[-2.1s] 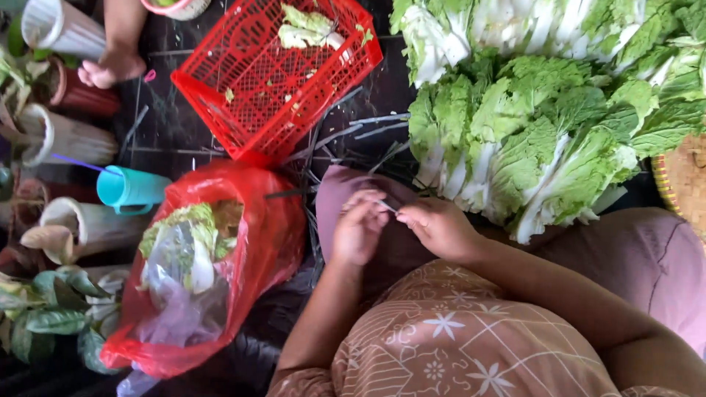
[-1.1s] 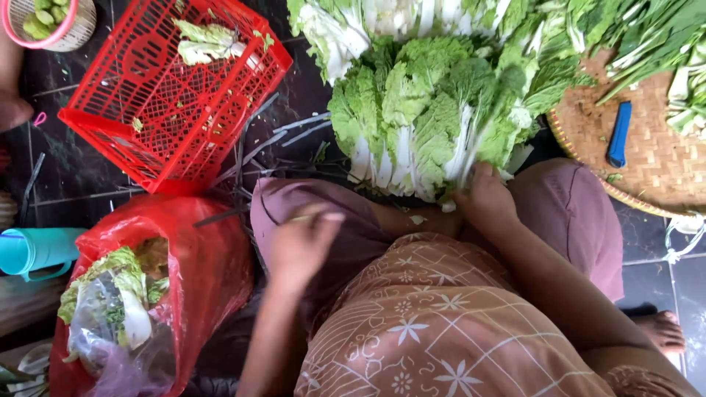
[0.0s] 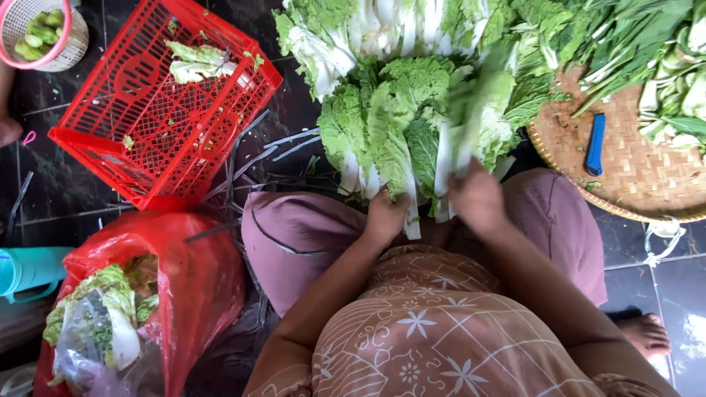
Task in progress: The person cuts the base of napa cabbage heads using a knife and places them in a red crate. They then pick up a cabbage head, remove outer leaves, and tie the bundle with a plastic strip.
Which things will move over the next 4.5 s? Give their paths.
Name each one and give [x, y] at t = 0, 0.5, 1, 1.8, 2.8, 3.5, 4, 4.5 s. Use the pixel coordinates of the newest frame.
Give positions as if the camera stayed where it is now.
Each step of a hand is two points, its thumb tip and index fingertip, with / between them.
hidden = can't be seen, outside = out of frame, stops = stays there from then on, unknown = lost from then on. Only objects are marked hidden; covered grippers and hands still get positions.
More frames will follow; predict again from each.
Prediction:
grey plastic strip: [287, 248] [287, 248] [287, 248] [287, 248] [227, 264] [159, 328] [223, 270] [206, 286]
small bundle of napa cabbage leaves: [394, 160] [390, 164] [386, 164] [360, 166] [285, 185] [261, 242] stops
large napa cabbage leaf: [477, 108] [503, 103] [482, 144] stops
left hand: [400, 196]/[401, 200] [400, 194]/[396, 200] [405, 191]/[402, 206] [387, 190]/[398, 196] [253, 235]/[255, 235] [255, 265]/[248, 264] [282, 241]/[279, 238] [274, 254]/[271, 250]
right hand: [446, 174]/[459, 177] [455, 173]/[463, 177] [402, 221]/[413, 190] [395, 201]/[398, 184] [302, 220]/[312, 198] [287, 269]/[300, 239] [319, 244]/[314, 231] [312, 246]/[309, 241]

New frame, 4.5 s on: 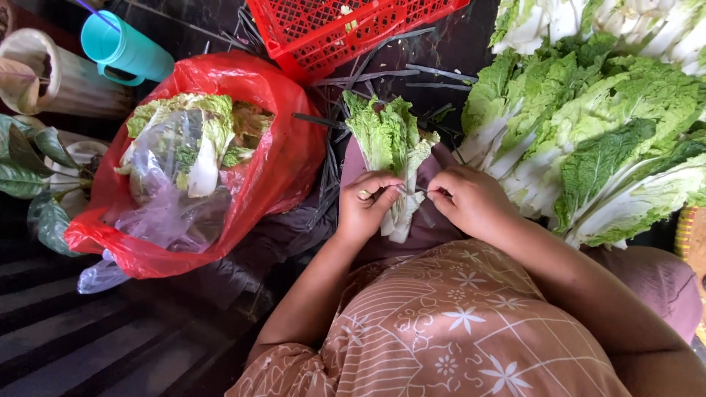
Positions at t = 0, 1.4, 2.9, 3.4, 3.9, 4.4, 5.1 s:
grey plastic strip: [414, 191] [397, 184] [407, 178] [410, 177] [405, 175] [415, 168] [408, 173]
small bundle of napa cabbage leaves: [395, 163] [386, 160] [384, 160] [385, 161] [385, 161] [386, 161] [377, 156]
left hand: [401, 185]/[403, 180] [400, 173]/[401, 181] [403, 176]/[407, 174] [400, 174]/[401, 172] [401, 175]/[403, 174] [401, 177]/[401, 175] [382, 181]/[385, 182]
right hand: [431, 198]/[431, 191] [403, 190]/[400, 186] [407, 180]/[408, 171] [423, 176]/[420, 176] [411, 176]/[409, 171] [441, 150]/[437, 144] [461, 132]/[460, 139]

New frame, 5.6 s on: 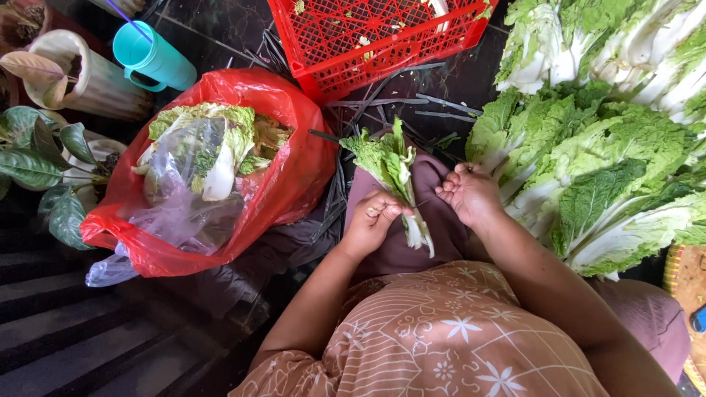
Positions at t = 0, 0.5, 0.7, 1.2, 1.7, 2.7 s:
grey plastic strip: [419, 204] [418, 200] [417, 202] [409, 203] [404, 206] [409, 203]
left hand: [402, 204]/[406, 209] [424, 208]/[412, 195] [419, 207]/[412, 204] [414, 196]/[412, 207] [401, 194]/[398, 196] [410, 210]/[402, 181]
right hand: [461, 163]/[461, 167] [448, 169]/[446, 166] [416, 164]/[418, 141] [408, 208]/[413, 202] [411, 205]/[408, 202] [416, 204]/[410, 204]

